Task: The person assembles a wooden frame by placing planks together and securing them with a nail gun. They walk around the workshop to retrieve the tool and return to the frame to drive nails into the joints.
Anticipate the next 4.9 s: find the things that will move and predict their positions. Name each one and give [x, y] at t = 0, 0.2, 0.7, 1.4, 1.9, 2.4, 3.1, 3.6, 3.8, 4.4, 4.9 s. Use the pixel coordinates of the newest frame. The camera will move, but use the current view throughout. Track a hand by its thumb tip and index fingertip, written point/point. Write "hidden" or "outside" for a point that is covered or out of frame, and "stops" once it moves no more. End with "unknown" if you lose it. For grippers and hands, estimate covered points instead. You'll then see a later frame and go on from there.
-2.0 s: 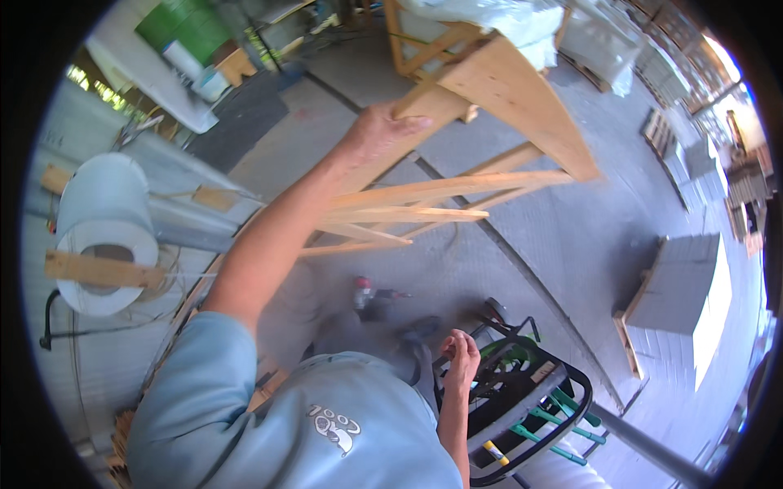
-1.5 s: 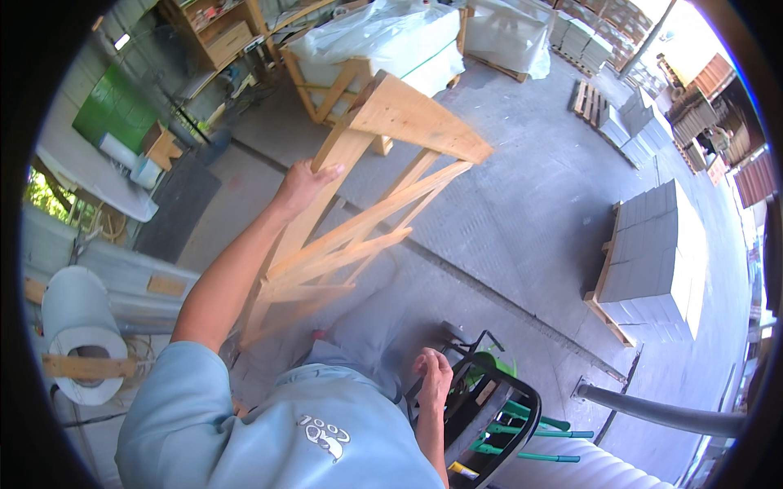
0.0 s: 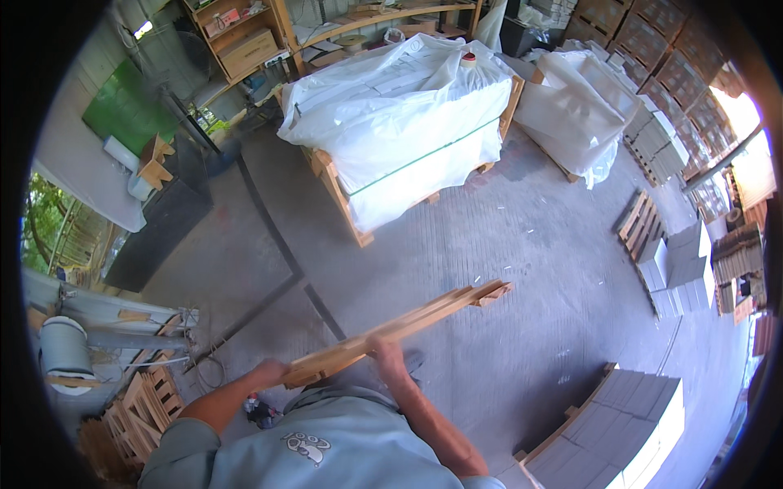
wooden crate side frame: [398, 330] [410, 300] [451, 228] [465, 183] [455, 165] [453, 173] [450, 154] [398, 223] stops
left hand: [288, 375]/[286, 373] [305, 353]/[304, 353] [362, 264]/[355, 271] [430, 194]/[422, 202] [436, 170]/[424, 160] [396, 189]/[400, 194] [419, 162]/[416, 167] [425, 231]/[422, 241] [405, 238]/[406, 248] [406, 289]/[414, 295] [418, 302]/[423, 302]
right hand: [375, 337]/[371, 336] [403, 297]/[395, 302] [452, 205]/[443, 211] [490, 151]/[484, 158] [476, 139]/[471, 145] [477, 149]/[479, 140] [481, 141]/[480, 146] [504, 206]/[505, 213] [485, 185]/[487, 191] [441, 182]/[443, 188] [417, 196]/[420, 198]

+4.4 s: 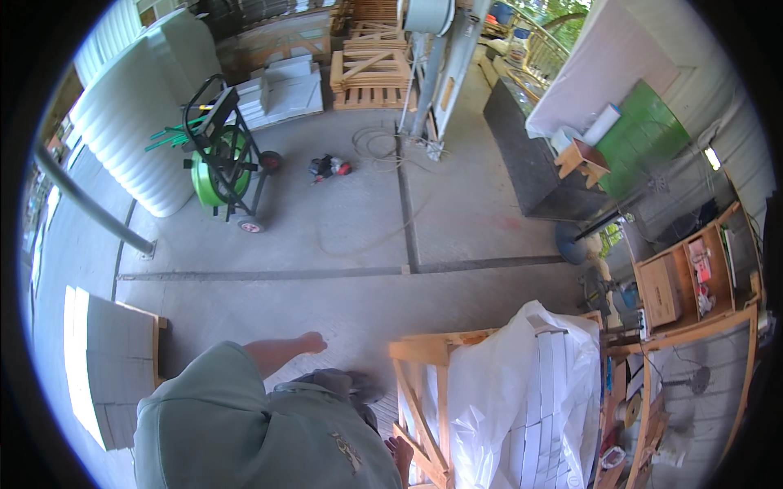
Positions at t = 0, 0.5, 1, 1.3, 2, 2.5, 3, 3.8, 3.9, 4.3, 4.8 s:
red and grey nail gun: [328, 167] [328, 167] [328, 167] [328, 167] [328, 167] [328, 167] [328, 167] [333, 170] [330, 167] [306, 156] [255, 101]
tan air hose: [379, 202] [379, 202] [379, 202] [379, 202] [379, 202] [379, 202] [379, 202] [379, 202] [347, 222] [347, 199] [346, 155]
left hand: [323, 346]/[316, 348] [304, 346]/[302, 350] [284, 299]/[282, 308] [286, 305]/[286, 315] [298, 255]/[298, 266] [281, 189]/[286, 195] [300, 208]/[303, 215] [318, 187]/[310, 190] [319, 187]/[313, 189] [327, 200]/[324, 203] [376, 186]/[384, 193]
right hand: [399, 438]/[396, 437] [402, 409]/[399, 411] [406, 337]/[404, 340] [407, 312]/[408, 315] [387, 189]/[388, 195] [385, 165]/[388, 173] [349, 161]/[354, 167] [341, 175]/[343, 181] [343, 170]/[343, 176] [319, 160]/[321, 162] [271, 111]/[272, 113]

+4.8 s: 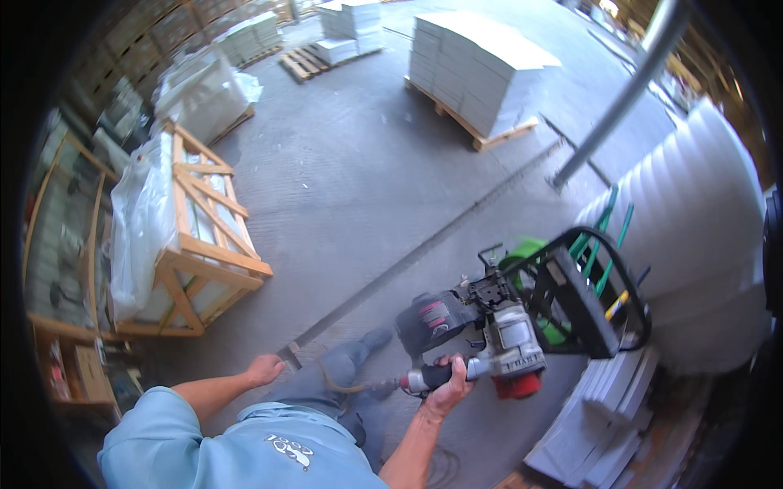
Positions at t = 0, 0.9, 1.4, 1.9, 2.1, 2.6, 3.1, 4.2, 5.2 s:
wooden crate side frame: [210, 202] [210, 202] [210, 202] [210, 202] [210, 202] [210, 202] [210, 202] [214, 205] [235, 183]
red and grey nail gun: [477, 336] [400, 306] [411, 272] [418, 275] [399, 261] [359, 221] [347, 185] [311, 119] [280, 112]
tan air hose: [336, 385] [294, 454] hidden hidden hidden hidden hidden hidden hidden
left hand: [283, 365]/[279, 365] [281, 353]/[287, 362] [299, 369]/[306, 376] [280, 318]/[285, 326] [263, 293]/[266, 300] [231, 241]/[234, 248] [221, 231]/[223, 237] [186, 184]/[181, 190] [218, 171]/[213, 179]
right hand: [460, 359]/[459, 359] [403, 316]/[411, 314] [409, 280]/[422, 284] [422, 288]/[432, 291] [402, 276]/[411, 283] [363, 237]/[373, 234] [341, 192]/[356, 195] [315, 124]/[321, 123] [289, 112]/[289, 112]

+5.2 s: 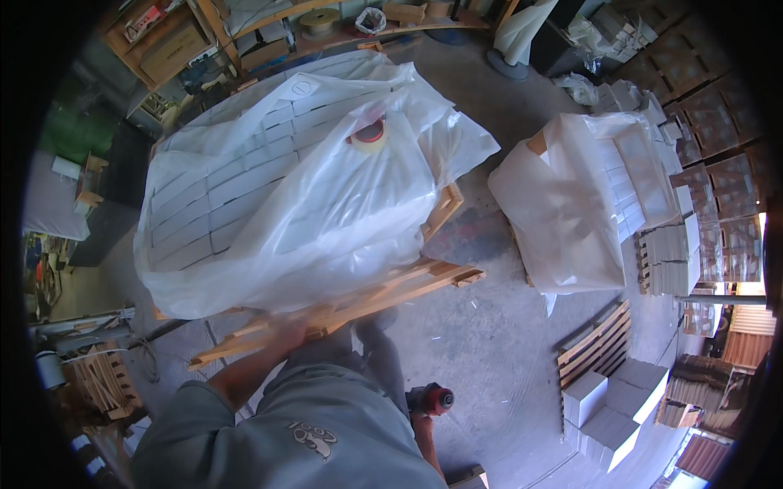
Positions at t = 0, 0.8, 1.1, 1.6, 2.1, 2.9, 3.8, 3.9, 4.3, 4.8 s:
wooden crate side frame: [349, 308] [340, 296] [333, 282] [332, 269] [338, 266] [337, 259] [338, 255] stops
red and grey nail gun: [428, 401] [426, 385] [419, 382] [409, 380] [411, 396] [415, 373] [408, 378] [409, 375] [428, 355] [476, 300]
left hand: [308, 337]/[303, 322] [304, 314]/[295, 304] [288, 297]/[279, 295] [266, 294]/[265, 283] [267, 301]/[261, 292] [285, 291]/[270, 286] [282, 282]/[271, 279] [279, 282]/[269, 280] [280, 283]/[269, 279] [266, 281]/[262, 277]
right hand: [412, 418]/[416, 414] [412, 398]/[414, 396] [406, 392]/[408, 395] [397, 388]/[403, 388] [400, 401]/[404, 402] [401, 381]/[405, 381] [397, 386]/[400, 389] [398, 385]/[402, 386] [422, 365]/[422, 365] [471, 317]/[473, 310]

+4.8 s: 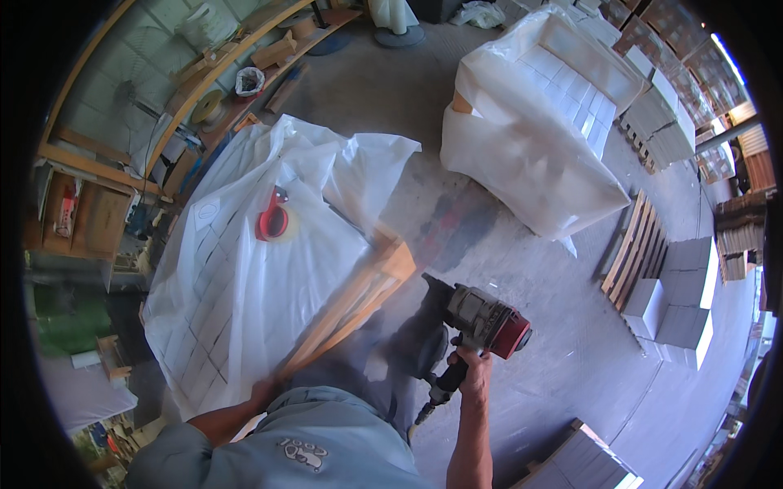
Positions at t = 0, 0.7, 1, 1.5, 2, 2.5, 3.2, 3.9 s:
wooden crate side frame: [333, 320] [313, 322] [315, 323] [320, 322] [310, 322] [312, 322] [307, 324] [320, 328]
red and grey nail gun: [462, 328] [432, 310] [432, 309] [440, 310] [436, 308] [440, 308] [434, 307] [469, 341]
tan air hose: [412, 434] [394, 419] [398, 421] [404, 421] [406, 417] [410, 417] [406, 415] [415, 434]
left hand: [283, 385]/[279, 382] [266, 385]/[264, 381] [265, 387]/[268, 377] [265, 385]/[264, 382] [263, 384]/[262, 384] [264, 381]/[262, 386] [262, 384]/[260, 390] [272, 386]/[267, 389]
right hand: [463, 349]/[464, 337] [432, 331]/[432, 320] [433, 330]/[433, 319] [437, 332]/[436, 323] [435, 329]/[436, 316] [438, 328]/[438, 317] [433, 328]/[434, 314] [470, 353]/[468, 348]

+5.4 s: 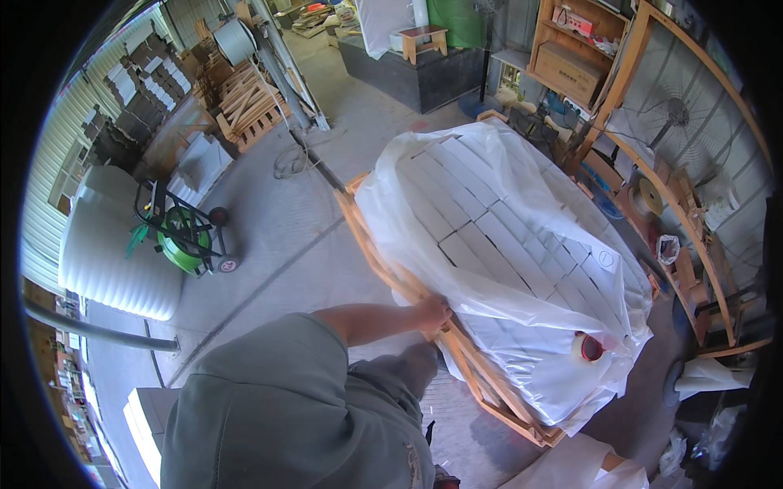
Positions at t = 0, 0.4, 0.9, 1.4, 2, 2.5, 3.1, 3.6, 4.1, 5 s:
wooden crate side frame: [440, 324] [432, 344] [462, 348] [486, 383] [491, 400] [491, 406] [497, 415] [509, 405] [513, 402] [503, 403]
red and grey nail gun: [445, 480] [415, 483] [362, 453] [368, 447] [420, 471] [415, 455] [427, 457] [482, 457] [495, 460] [483, 461]
tan air hose: hidden hidden hidden [289, 411] [357, 431] [362, 411] [384, 424] [432, 457] [441, 466] [418, 451]
left hand: [441, 324]/[442, 316] [427, 338]/[431, 334] [426, 316]/[437, 307] [488, 382]/[513, 375] [516, 399]/[546, 395] stops
right hand: [436, 444]/[436, 444] [416, 458]/[414, 458] [350, 446]/[346, 446] [362, 443]/[358, 443] [412, 476]/[414, 471] [414, 455]/[414, 451] [418, 461]/[419, 458] [467, 461]/[474, 457] [479, 462]/[488, 459] [467, 464]/[474, 460]

